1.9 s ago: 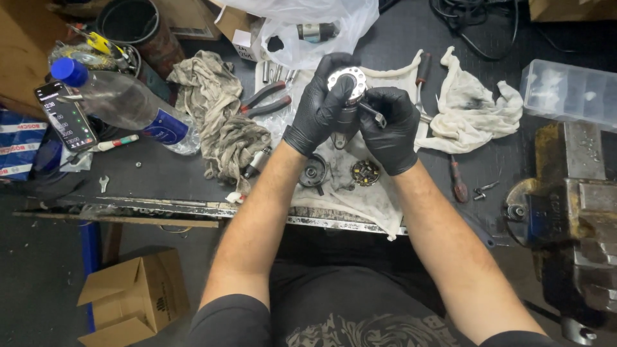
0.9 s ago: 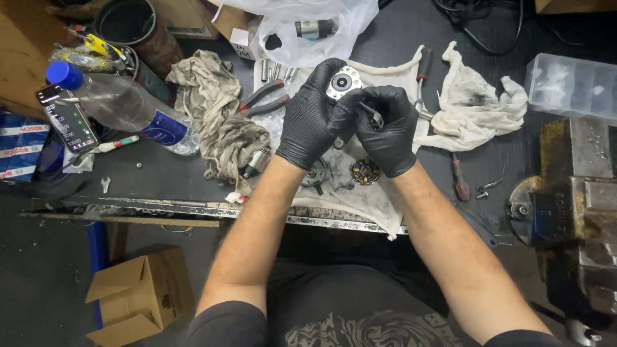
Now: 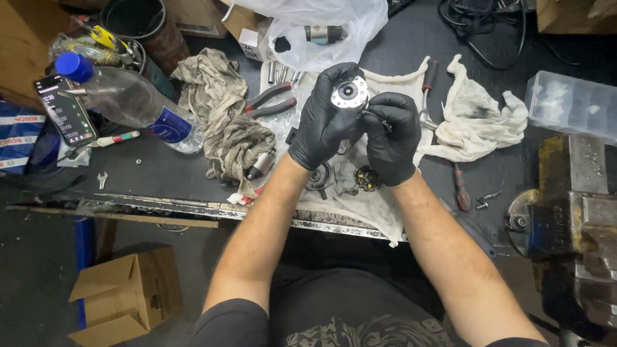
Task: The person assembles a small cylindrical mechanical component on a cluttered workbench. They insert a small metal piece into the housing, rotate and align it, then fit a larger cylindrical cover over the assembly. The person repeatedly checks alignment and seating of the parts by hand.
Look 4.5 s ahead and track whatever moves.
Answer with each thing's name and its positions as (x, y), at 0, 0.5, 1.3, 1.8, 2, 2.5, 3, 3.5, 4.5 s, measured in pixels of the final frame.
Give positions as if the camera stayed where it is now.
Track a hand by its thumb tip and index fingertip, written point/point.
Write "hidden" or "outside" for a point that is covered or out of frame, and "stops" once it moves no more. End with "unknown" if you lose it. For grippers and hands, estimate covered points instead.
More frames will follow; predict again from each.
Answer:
gray metal cylindrical end cover: (316, 175) (316, 175) (316, 175) (316, 175) (316, 175) (316, 175) (316, 175) (315, 178) (308, 103)
left hand: (363, 109)/(352, 64) (359, 111)/(351, 68) (360, 100)/(348, 75) (359, 100)/(342, 74) (351, 106)/(338, 75) (353, 108)/(341, 69) (330, 130)/(314, 91) (327, 189)/(308, 158) (321, 123)/(295, 78)
right hand: (369, 111)/(372, 108) (371, 115)/(374, 112) (377, 109)/(374, 113) (365, 109)/(367, 121) stops

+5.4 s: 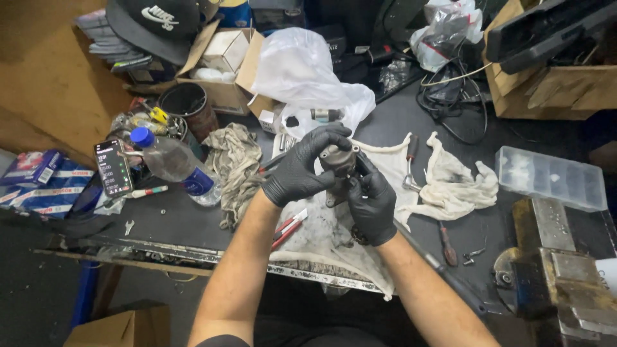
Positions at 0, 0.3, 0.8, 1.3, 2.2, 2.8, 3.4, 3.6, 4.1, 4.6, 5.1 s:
left hand: (335, 172)/(350, 146) (340, 175)/(355, 150) (342, 168)/(360, 139) (343, 170)/(360, 140) (350, 169)/(347, 127) (354, 164)/(349, 138) (357, 162)/(343, 146) stops

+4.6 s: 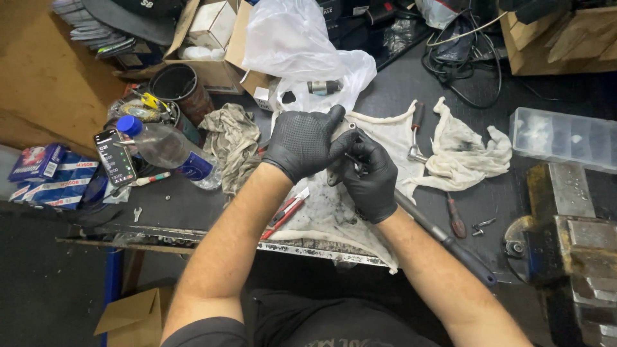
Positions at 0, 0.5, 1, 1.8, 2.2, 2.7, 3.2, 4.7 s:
gray metal cylindrical end cover: (340, 131) (340, 131) (345, 132) (342, 133) (332, 121) (341, 125) (344, 132) (342, 125)
left hand: (354, 132)/(336, 119) (354, 133)/(336, 120) (361, 138)/(353, 115) (359, 138)/(338, 124) (347, 119)/(328, 116) (362, 130)/(337, 116) (364, 135)/(335, 123) (359, 122)/(335, 119)
right hand: (345, 155)/(350, 153) (345, 152)/(352, 152) (331, 164)/(350, 146) (331, 164)/(345, 144) (344, 146)/(346, 140) (331, 166)/(343, 140) (334, 167)/(342, 152) (334, 157)/(358, 147)

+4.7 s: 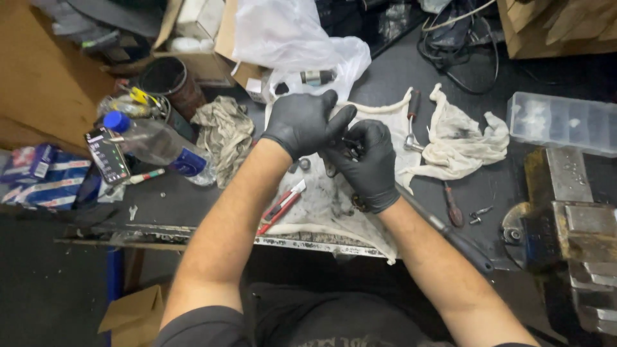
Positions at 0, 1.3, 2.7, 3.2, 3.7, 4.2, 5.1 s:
cylindrical starter motor body with cable: (333, 154) (333, 159) (346, 127) (341, 126) (348, 129) (340, 146) (330, 167)
gray metal cylindrical end cover: (335, 114) hidden (329, 135) (326, 137) (345, 146) (339, 157) (336, 177)
left hand: (353, 110)/(329, 108) (357, 126)/(346, 107) (342, 142)/(336, 110) (338, 150)/(333, 115) (352, 177)/(342, 114) (341, 173)/(327, 139) (352, 193)/(327, 157)
right hand: (328, 147)/(352, 136) (330, 152)/(343, 143) (312, 148)/(330, 129) (309, 149)/(328, 127) (322, 169)/(346, 106) (314, 167)/(330, 114) (318, 153)/(313, 147)

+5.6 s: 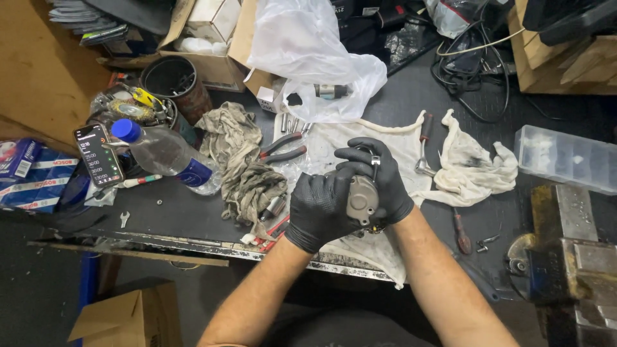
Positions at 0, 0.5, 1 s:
cylindrical starter motor body with cable: (357, 188) (354, 174) (351, 159)
gray metal cylindrical end cover: (361, 199) (348, 162) (356, 151)
left hand: (372, 201)/(354, 167) (357, 189)/(336, 143) (349, 188)/(332, 129)
right hand: (342, 175)/(340, 170) (334, 184)/(347, 139) (337, 174)/(352, 124)

